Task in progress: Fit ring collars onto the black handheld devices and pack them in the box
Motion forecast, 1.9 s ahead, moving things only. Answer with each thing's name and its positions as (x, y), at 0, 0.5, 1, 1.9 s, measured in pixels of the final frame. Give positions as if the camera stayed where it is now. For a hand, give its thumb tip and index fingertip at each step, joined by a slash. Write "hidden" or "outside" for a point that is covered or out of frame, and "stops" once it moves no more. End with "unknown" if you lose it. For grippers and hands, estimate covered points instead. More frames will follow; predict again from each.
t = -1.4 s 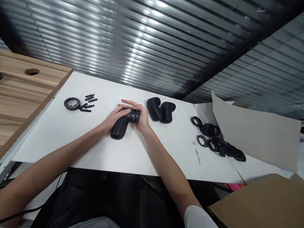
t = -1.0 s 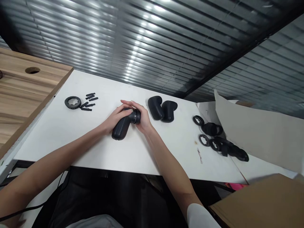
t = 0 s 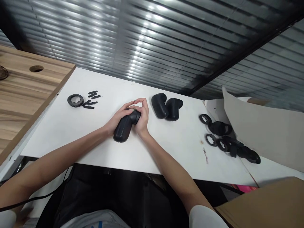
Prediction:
black handheld device: (125, 126) (122, 109) stops
black ring collar: (137, 117) (134, 102) stops
left hand: (133, 109)/(136, 103) (132, 102)/(125, 95) (128, 98)/(125, 99) (128, 96)/(126, 98)
right hand: (137, 107)/(137, 105) (136, 95)/(131, 104) (132, 103)/(132, 95) (131, 100)/(130, 96)

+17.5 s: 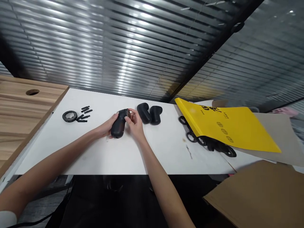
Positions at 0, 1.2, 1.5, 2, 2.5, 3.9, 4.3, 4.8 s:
black ring collar: hidden hidden hidden (198, 128) (133, 109) (130, 117) stops
right hand: (125, 116)/(127, 110) (239, 138)/(230, 141) (210, 144)/(213, 147) (209, 127)/(198, 124) (133, 101)/(132, 101) (130, 109)/(120, 106) (130, 103)/(120, 107) (127, 108)/(122, 104)

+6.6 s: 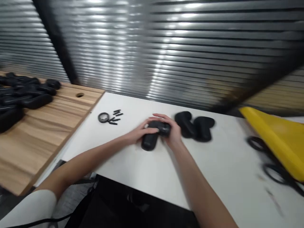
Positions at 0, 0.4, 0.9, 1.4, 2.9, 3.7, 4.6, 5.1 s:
black handheld device: (152, 134) (152, 135) (151, 137) (150, 138) (148, 137) (143, 125) (148, 123) (149, 132)
black ring collar: (168, 129) (171, 131) (168, 132) (167, 134) (164, 133) (149, 125) (145, 161) (145, 161)
left hand: (161, 130)/(160, 122) (160, 132)/(159, 122) (158, 130)/(158, 122) (156, 133)/(160, 123) (155, 129)/(153, 115) (156, 137)/(148, 117) (157, 136)/(147, 113) (159, 142)/(157, 118)
right hand: (161, 118)/(154, 115) (167, 111)/(151, 118) (159, 116)/(149, 118) (163, 112)/(155, 122) (162, 123)/(152, 124) (153, 115)/(151, 122) (171, 115)/(169, 121) (160, 115)/(156, 120)

